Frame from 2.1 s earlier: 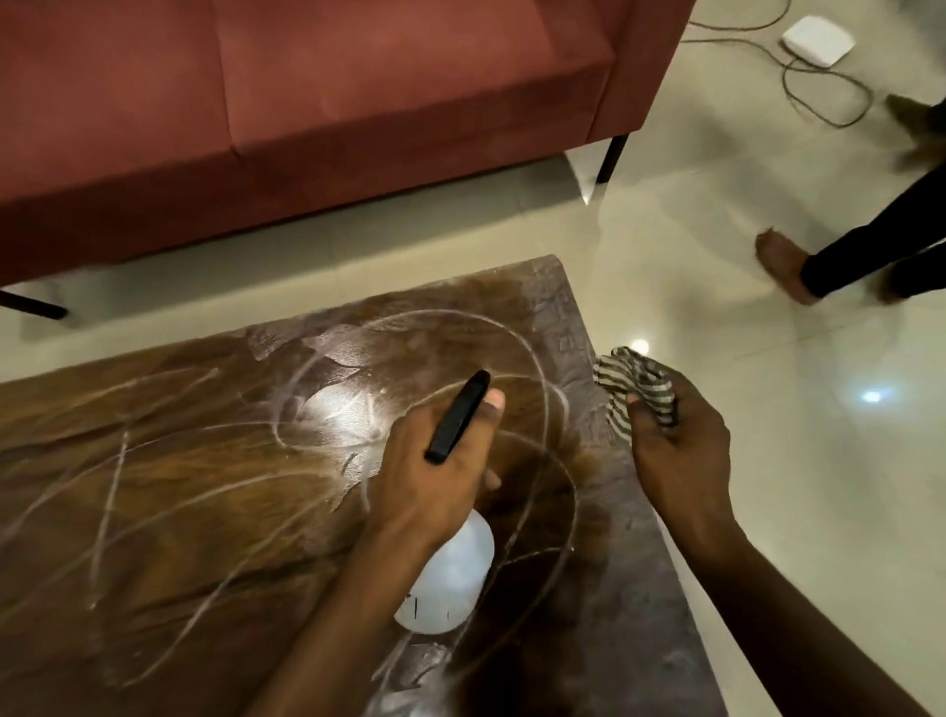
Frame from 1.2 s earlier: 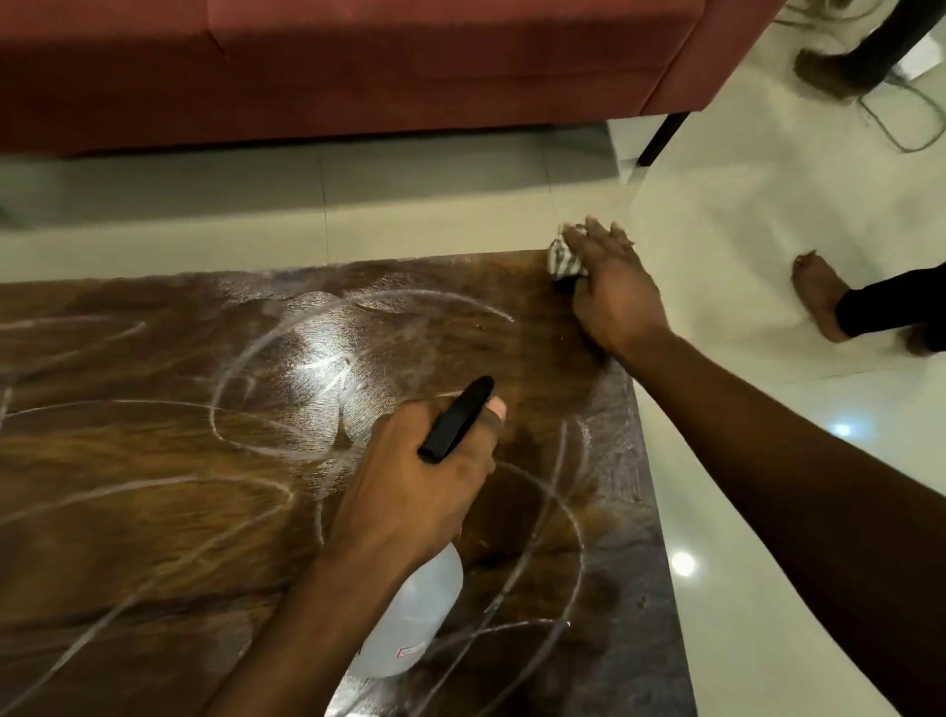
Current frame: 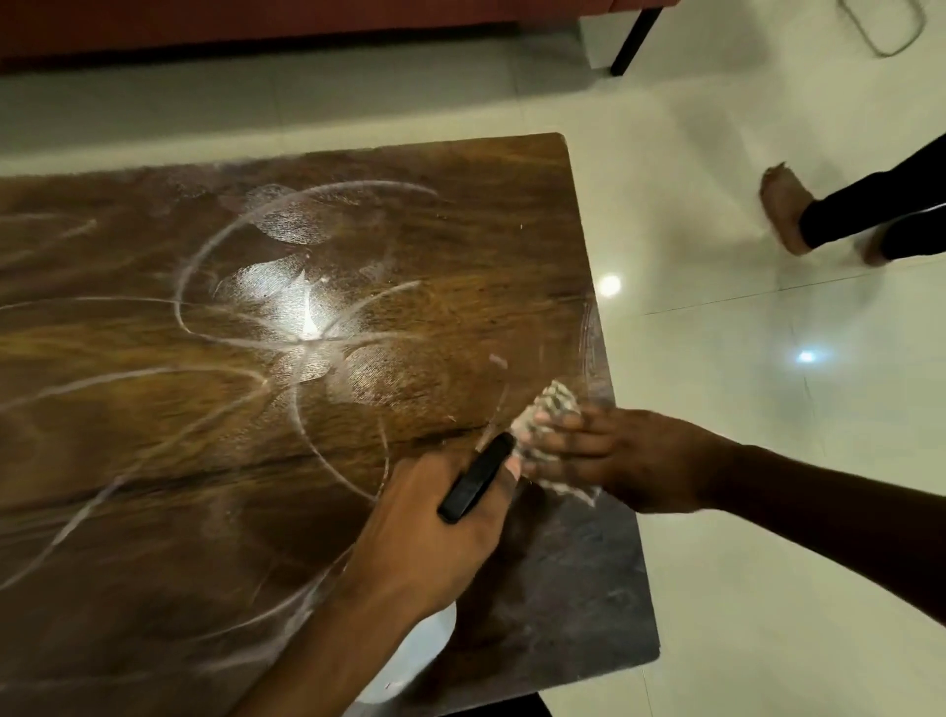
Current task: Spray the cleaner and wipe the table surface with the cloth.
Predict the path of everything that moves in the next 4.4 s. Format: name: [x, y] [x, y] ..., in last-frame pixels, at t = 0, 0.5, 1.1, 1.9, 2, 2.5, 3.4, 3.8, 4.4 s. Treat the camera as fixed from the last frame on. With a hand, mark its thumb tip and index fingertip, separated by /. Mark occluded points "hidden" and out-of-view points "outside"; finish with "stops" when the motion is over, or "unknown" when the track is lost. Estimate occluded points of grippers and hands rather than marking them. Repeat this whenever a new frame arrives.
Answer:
white spray bottle with black trigger: [421, 628] outside outside outside outside outside outside outside [242, 688]
checkered cloth: [556, 441] [598, 481] [475, 526] [609, 574] [618, 558] [625, 645] [389, 593] [380, 572] [367, 541]
left hand: [524, 464]/[476, 520] [505, 531]/[450, 582] [429, 601]/[382, 662] outside outside outside outside [279, 703]/outside [317, 469]/[299, 549]
right hand: [597, 452]/[526, 433] [622, 518]/[578, 465] [504, 572]/[436, 533] [633, 617]/[611, 550] [615, 619]/[612, 544] [618, 696]/[645, 625] [424, 611]/[381, 551] outside/[297, 704] [389, 581]/[325, 545]

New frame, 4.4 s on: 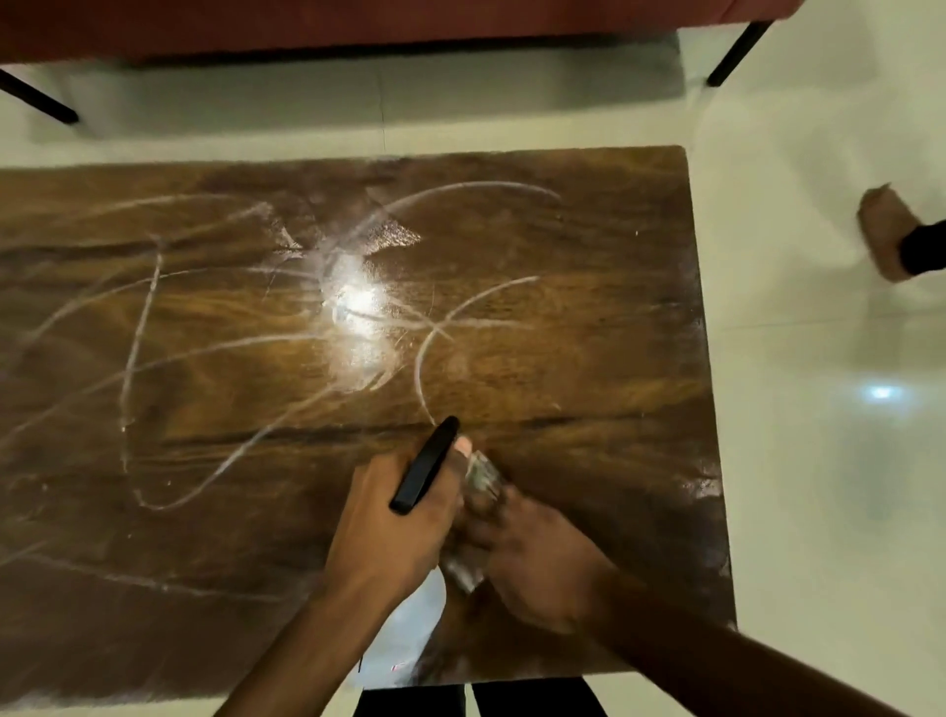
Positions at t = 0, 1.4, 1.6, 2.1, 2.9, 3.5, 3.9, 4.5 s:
white spray bottle with black trigger: [408, 609] [408, 406] [398, 413] [358, 463] [257, 715] outside outside outside
checkered cloth: [476, 510] [446, 293] [504, 152] [441, 192] [423, 398] [439, 556] [542, 647] [410, 504]
left hand: [473, 435]/[441, 504] [440, 251]/[430, 323] [422, 258]/[429, 319] [378, 306]/[391, 362] [326, 517]/[316, 578] [327, 667]/[307, 716] outside outside
right hand: [492, 549]/[442, 507] [485, 323]/[433, 298] [495, 202]/[473, 145] [450, 231]/[413, 180] [429, 447]/[396, 387] [419, 611]/[415, 542] [518, 691]/[533, 621] [398, 552]/[395, 482]

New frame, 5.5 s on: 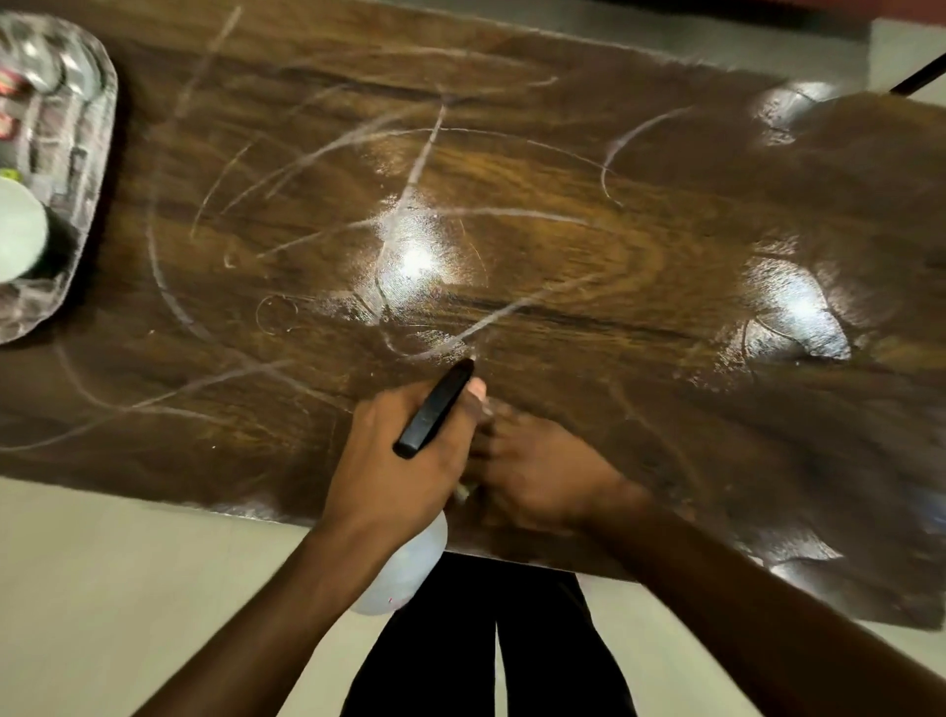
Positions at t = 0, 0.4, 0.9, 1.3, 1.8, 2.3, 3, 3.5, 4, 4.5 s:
white spray bottle with black trigger: [409, 551] [441, 462] [472, 368] [520, 317] [530, 267] [474, 283] [381, 318] [348, 276] [294, 365] [189, 521]
checkered cloth: [467, 480] [571, 264] [702, 151] [530, 206] [538, 139] [483, 146] [399, 210] [384, 124] [384, 275] [322, 347]
left hand: [473, 376]/[451, 444] [492, 298]/[484, 358] [522, 212]/[519, 274] [564, 166]/[560, 229] [570, 114]/[560, 185] [501, 128]/[502, 192] [414, 157]/[408, 239] [369, 107]/[377, 165] [342, 223]/[342, 286] [287, 362]/[281, 420]
right hand: [479, 478]/[454, 453] [540, 315]/[551, 246] [662, 202]/[675, 136] [571, 249]/[541, 217] [567, 199]/[521, 158] [503, 236]/[488, 223] [459, 285]/[417, 271] [445, 153]/[389, 127] [438, 345]/[365, 306] [344, 429]/[311, 396]

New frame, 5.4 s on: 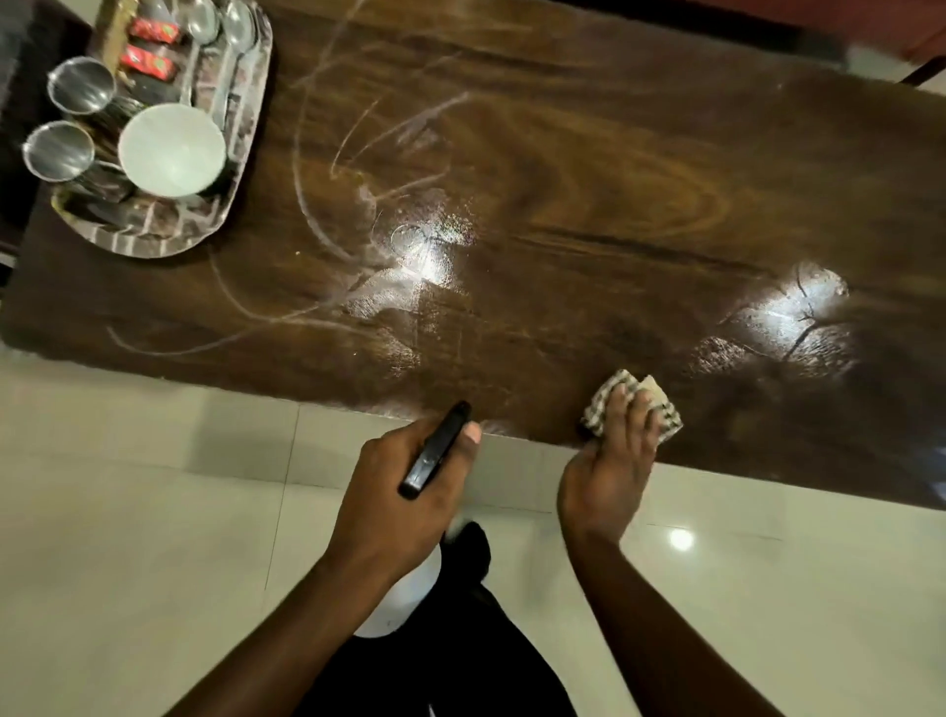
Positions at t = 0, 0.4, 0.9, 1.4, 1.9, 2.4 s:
white spray bottle with black trigger: [406, 582] [355, 593] [265, 524] [229, 444] [210, 394] [261, 307]
checkered cloth: [631, 408] [544, 391] [406, 325] [302, 313] [270, 293] [353, 144]
left hand: [475, 425]/[464, 465] [415, 423]/[407, 476] [323, 355]/[316, 412] [295, 302]/[290, 354] [272, 259]/[277, 305] [295, 183]/[306, 230]
right hand: [602, 451]/[625, 392] [549, 443]/[534, 377] [444, 352]/[411, 301] [330, 361]/[305, 335] [288, 359]/[278, 334] [355, 197]/[329, 137]

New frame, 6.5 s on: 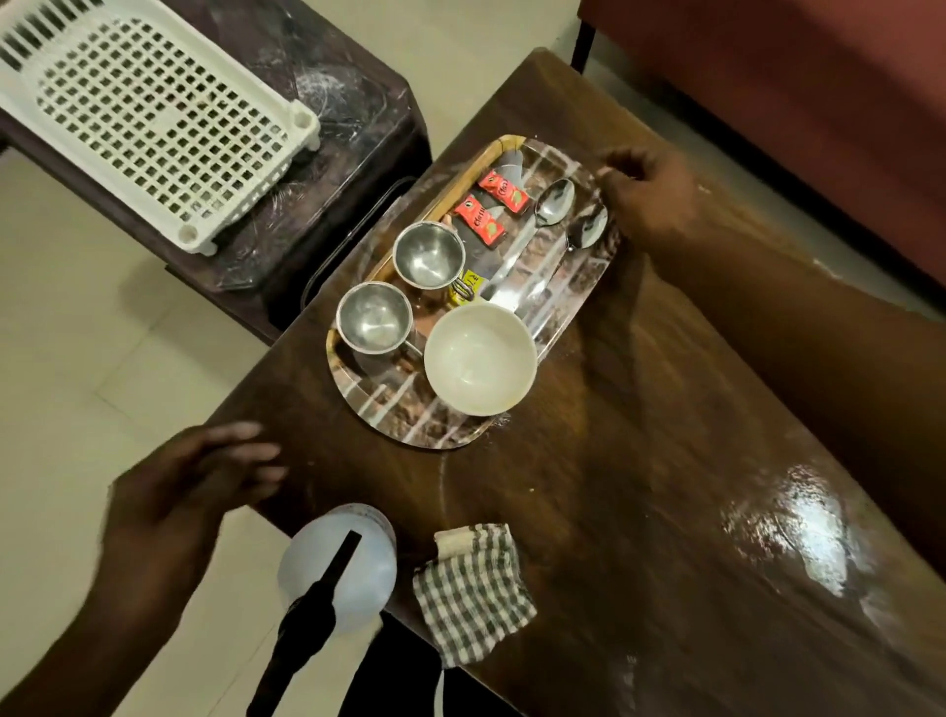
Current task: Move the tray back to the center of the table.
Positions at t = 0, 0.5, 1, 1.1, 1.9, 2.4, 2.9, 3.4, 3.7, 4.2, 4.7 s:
patterned tray with cups, bowl, spoons and candies: [473, 291] [475, 292] [556, 219] [682, 181] hidden outside outside [869, 563] [858, 563] [870, 570] [872, 571]
left hand: [280, 439]/[288, 414] [364, 408]/[366, 396] [175, 343]/[217, 291] [38, 324]/[120, 242] unknown
right hand: [601, 177]/[589, 172] [596, 182]/[581, 182] [919, 115]/[907, 116] outside unknown

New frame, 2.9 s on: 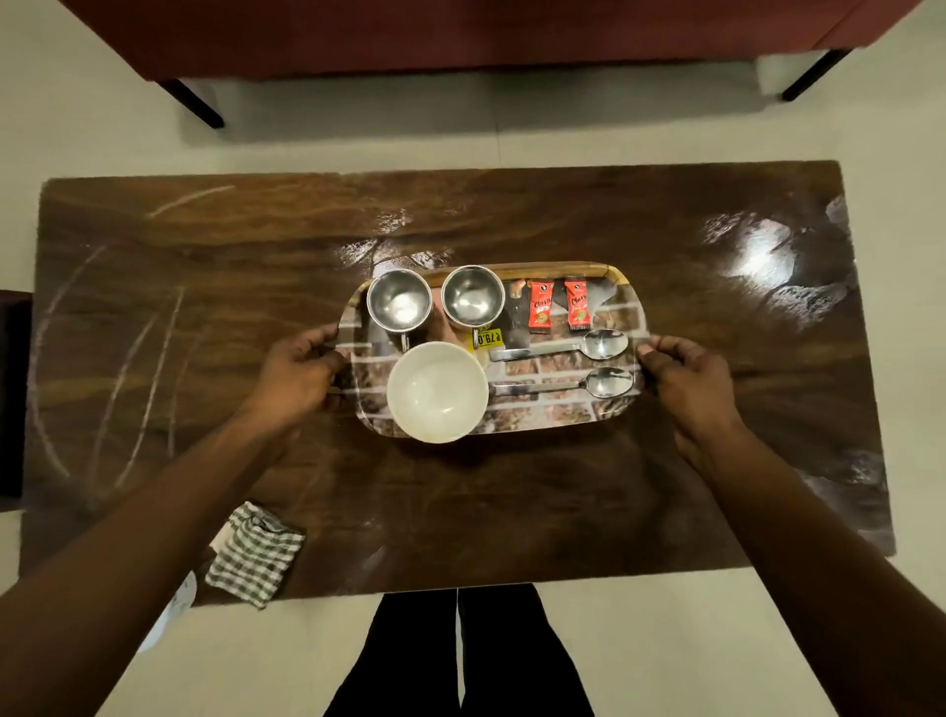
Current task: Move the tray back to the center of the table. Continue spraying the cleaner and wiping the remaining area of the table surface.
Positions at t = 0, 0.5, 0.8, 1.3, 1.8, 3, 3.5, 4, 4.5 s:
white spray bottle with black trigger: [171, 608] [171, 608] [171, 608] [171, 608] [171, 608] [171, 608] [152, 592] [79, 486] [81, 437]
checkered cloth: [254, 554] [254, 554] [254, 554] [254, 554] [254, 554] [232, 554] [288, 528] [274, 471] [283, 338]
left hand: [337, 362]/[359, 335] [368, 348]/[390, 328] [374, 352]/[393, 333] [371, 345]/[373, 339] [256, 361]/[263, 339] [66, 691]/[54, 581] [64, 587]/[69, 545] outside [21, 340]/[47, 349]
right hand: [642, 351]/[636, 345] [624, 351]/[622, 347] [622, 354]/[620, 350] [624, 352]/[626, 347] [540, 347]/[540, 315] [141, 592]/[127, 551] [216, 587]/[212, 546] [208, 428]/[214, 429] [221, 318]/[232, 269]

